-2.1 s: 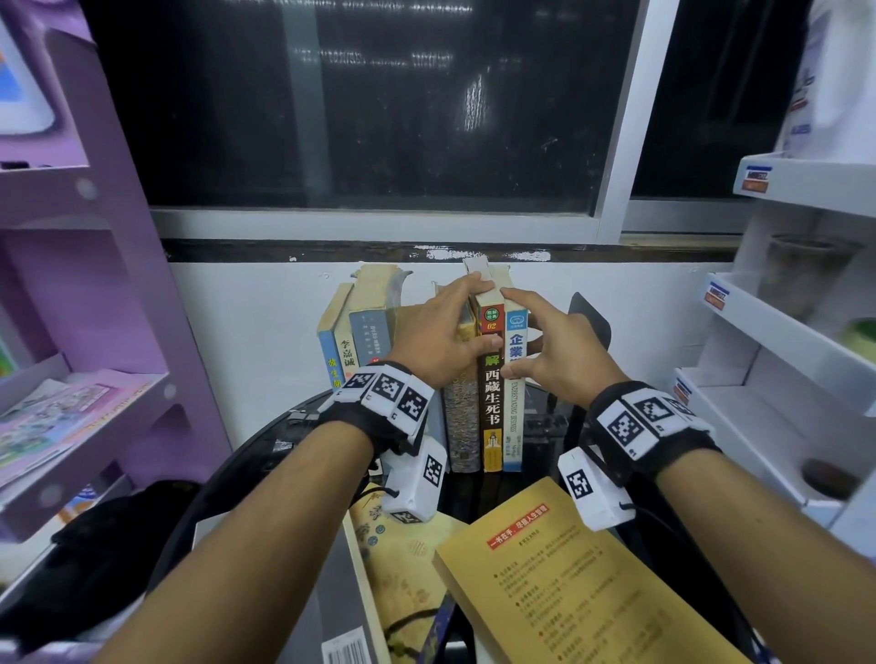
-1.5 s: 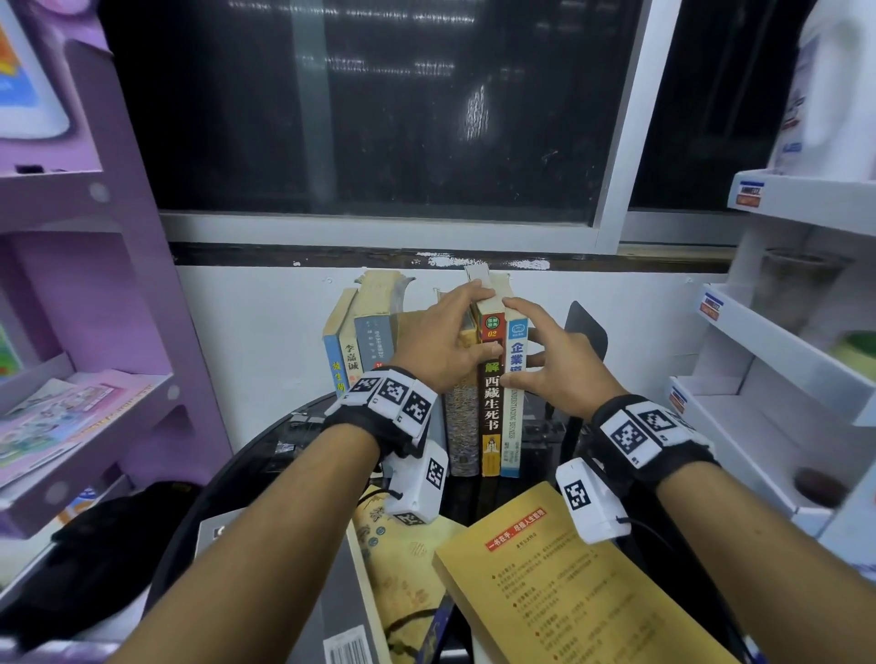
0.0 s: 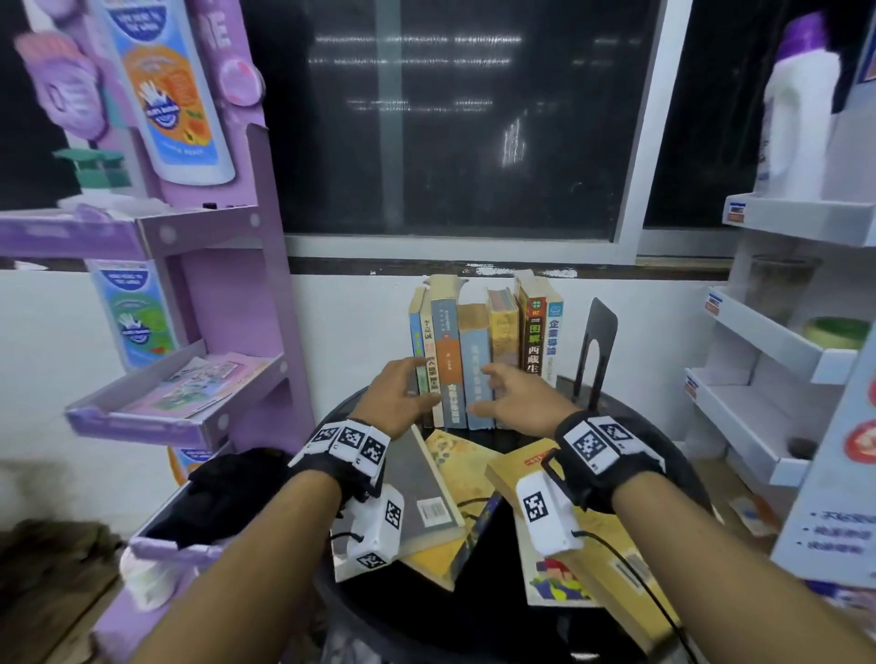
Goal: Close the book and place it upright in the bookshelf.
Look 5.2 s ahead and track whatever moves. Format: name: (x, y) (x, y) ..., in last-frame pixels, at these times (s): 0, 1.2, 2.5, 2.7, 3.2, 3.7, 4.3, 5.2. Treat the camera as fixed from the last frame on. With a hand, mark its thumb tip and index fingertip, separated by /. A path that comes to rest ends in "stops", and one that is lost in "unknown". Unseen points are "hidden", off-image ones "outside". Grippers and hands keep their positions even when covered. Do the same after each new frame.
gray paperback book: (408, 490) (377, 494) (421, 393) (431, 387) (465, 398) (578, 398) (605, 358) (571, 356)
left hand: (436, 394)/(424, 360) (351, 467)/(345, 469) (392, 340)/(393, 328) (408, 327)/(412, 312) (446, 322)/(455, 315) (520, 321)/(519, 307) (553, 312)/(546, 287) (555, 319)/(559, 289)
right hand: (465, 405)/(480, 366) (385, 477)/(416, 448) (461, 352)/(464, 325) (470, 350)/(467, 318) (485, 343)/(474, 298) (593, 337)/(579, 303) (623, 309)/(616, 278) (568, 313)/(570, 291)

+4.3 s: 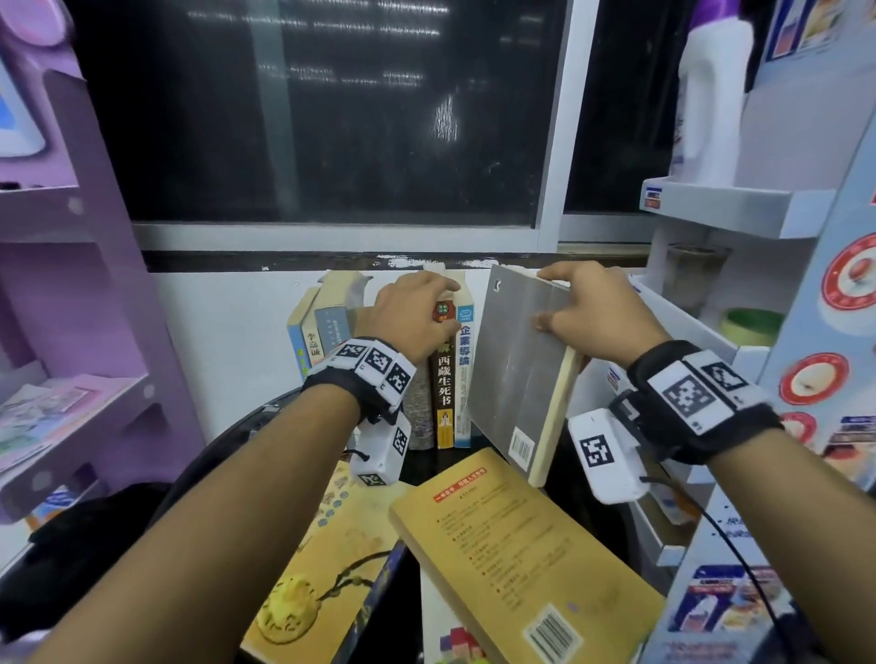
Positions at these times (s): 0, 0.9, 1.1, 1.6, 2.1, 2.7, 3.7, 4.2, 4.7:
gray paperback book: (521, 372) (487, 362) (482, 369) (476, 366) (473, 366) (472, 366) (472, 367) (474, 370) (479, 378)
left hand: (463, 317)/(456, 286) (469, 324)/(473, 288) (469, 323)/(471, 287) (466, 323)/(464, 291) (467, 323)/(463, 293) (466, 324)/(462, 296) (468, 326)/(465, 288) (453, 359)/(445, 299) (434, 424)/(424, 365)
right hand: (539, 315)/(531, 277) (484, 316)/(486, 288) (472, 321)/(475, 296) (472, 364)/(468, 299) (466, 376)/(460, 296) (464, 379)/(460, 310) (468, 380)/(470, 296) (474, 394)/(473, 311) (468, 440)/(470, 369)

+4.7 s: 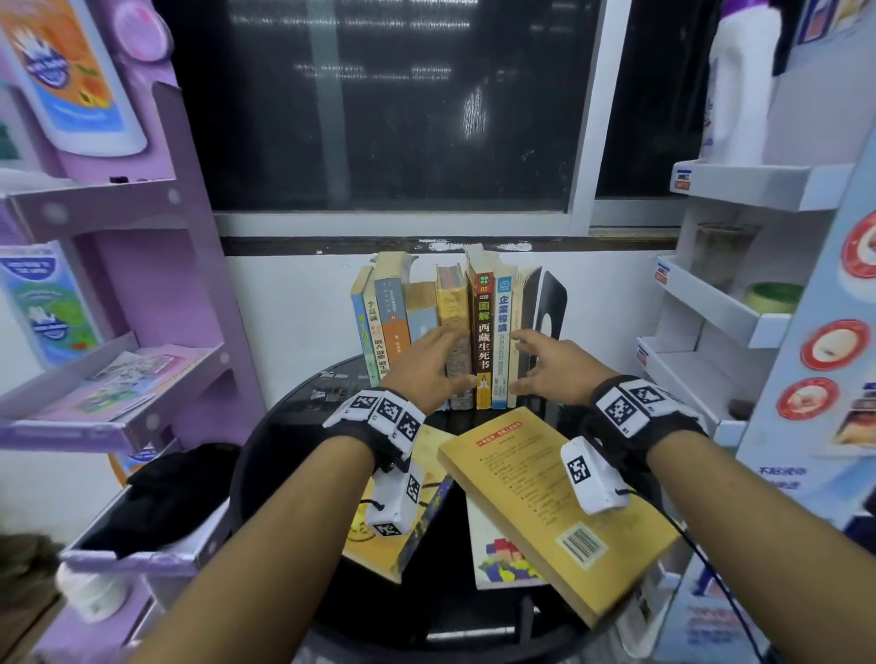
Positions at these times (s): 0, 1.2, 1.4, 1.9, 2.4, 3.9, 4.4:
large yellow book with red title strip: (554, 509) (549, 508) (547, 509) (558, 507) (537, 431) (515, 400) (519, 401)
left hand: (479, 376)/(470, 327) (491, 484)/(464, 436) (490, 488)/(462, 445) (493, 463)/(483, 429) (480, 387)/(475, 347) (485, 338)/(475, 311) (489, 325)/(475, 291)
right hand: (508, 390)/(509, 332) (534, 486)/(534, 421) (533, 488)/(529, 420) (543, 472)/(536, 405) (520, 399)/(529, 320) (540, 351)/(503, 291) (539, 343)/(513, 284)

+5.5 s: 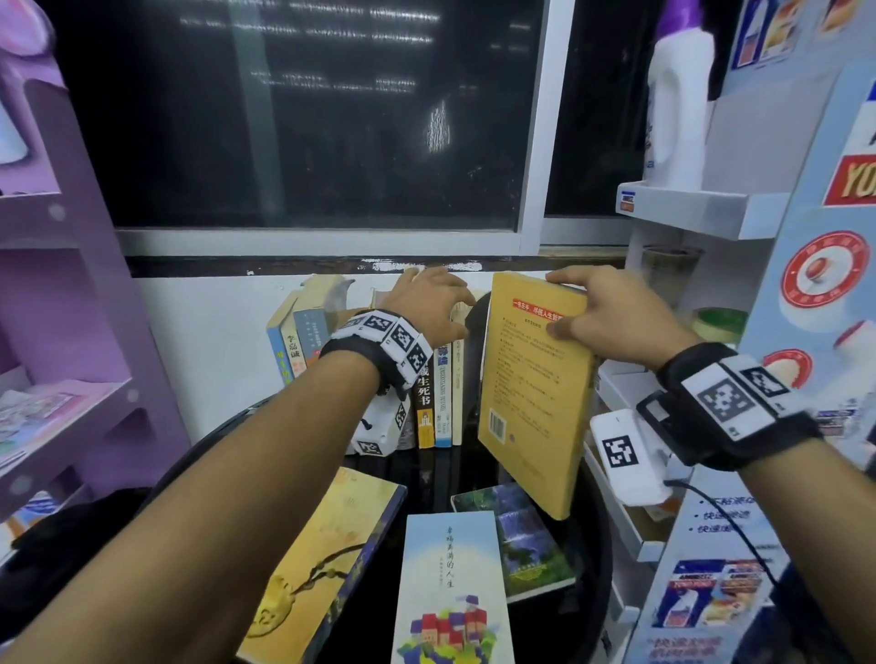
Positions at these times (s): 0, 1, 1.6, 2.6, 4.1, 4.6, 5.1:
large yellow book with red title strip: (537, 390) (449, 326) (431, 327) (413, 316) (416, 318) (425, 332) (414, 402)
left hand: (469, 326)/(475, 296) (460, 340)/(458, 308) (458, 339)/(455, 308) (458, 338)/(449, 308) (463, 335)/(448, 309) (451, 342)/(452, 295) (443, 378)/(443, 335)
right hand: (546, 323)/(545, 270) (478, 309)/(487, 269) (456, 301)/(467, 275) (457, 365)/(451, 285) (452, 360)/(453, 287) (461, 370)/(463, 295) (454, 420)/(460, 375)

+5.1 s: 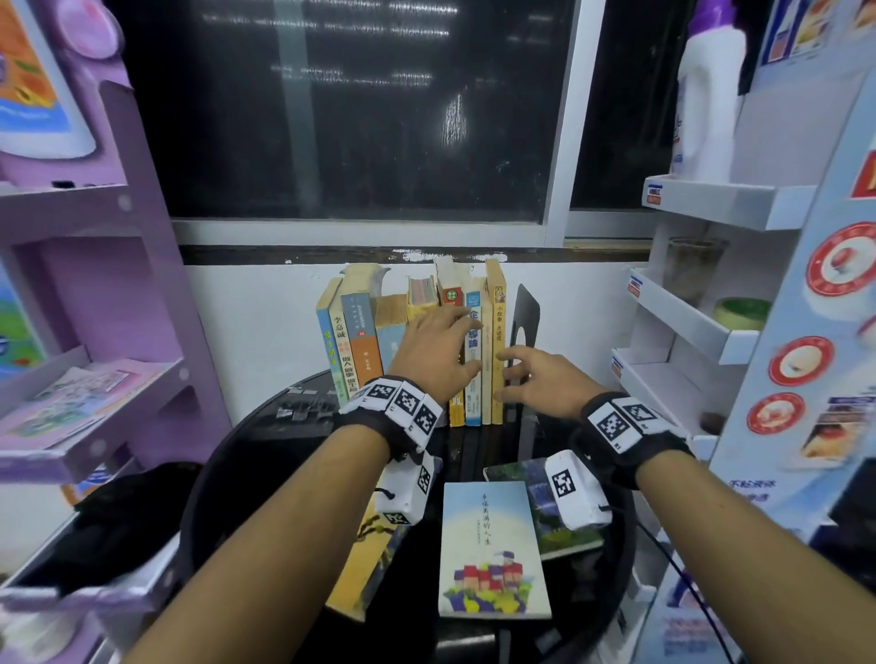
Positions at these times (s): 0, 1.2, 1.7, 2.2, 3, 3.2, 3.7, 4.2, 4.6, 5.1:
small light blue book with colorful houses: (491, 548) (493, 537) (492, 529) (476, 476) (445, 445) (451, 440) (515, 419) (535, 392) (520, 384) (513, 385)
left hand: (479, 359)/(479, 319) (470, 532)/(461, 478) (466, 524)/(455, 473) (464, 444)/(447, 416) (444, 393)/(439, 383) (448, 387)/(448, 378) (487, 331)/(492, 307) (510, 322)/(518, 291) (499, 322)/(509, 295) (496, 327)/(504, 292)
right hand: (489, 398)/(494, 357) (497, 529)/(491, 477) (498, 522)/(486, 473) (486, 460)/(487, 421) (450, 432)/(441, 381) (461, 426)/(449, 374) (529, 394)/(522, 354) (551, 370)/(542, 331) (530, 362)/(522, 323) (509, 359)/(506, 324)

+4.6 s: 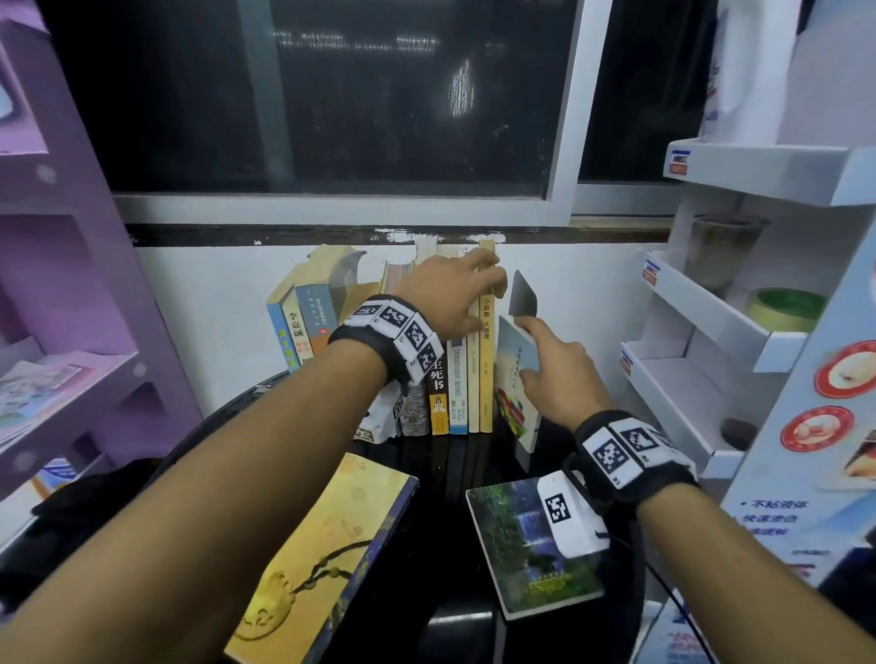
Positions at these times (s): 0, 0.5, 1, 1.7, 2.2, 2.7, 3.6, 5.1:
small light blue book with colorful houses: (516, 383) (503, 380) (496, 381) (493, 381) (495, 376) (494, 376) (492, 377) (495, 399)
left hand: (487, 319)/(499, 286) (484, 324)/(494, 282) (490, 319)/(490, 281) (489, 319)/(493, 279) (489, 320)/(492, 280) (489, 319)/(493, 278) (489, 318)/(491, 281) (490, 405)/(493, 349)
right hand: (523, 366)/(515, 319) (499, 360)/(497, 318) (491, 396)/(489, 324) (488, 401)/(486, 319) (490, 396)/(486, 316) (487, 402)/(490, 313) (486, 405)/(484, 314) (508, 477)/(514, 423)

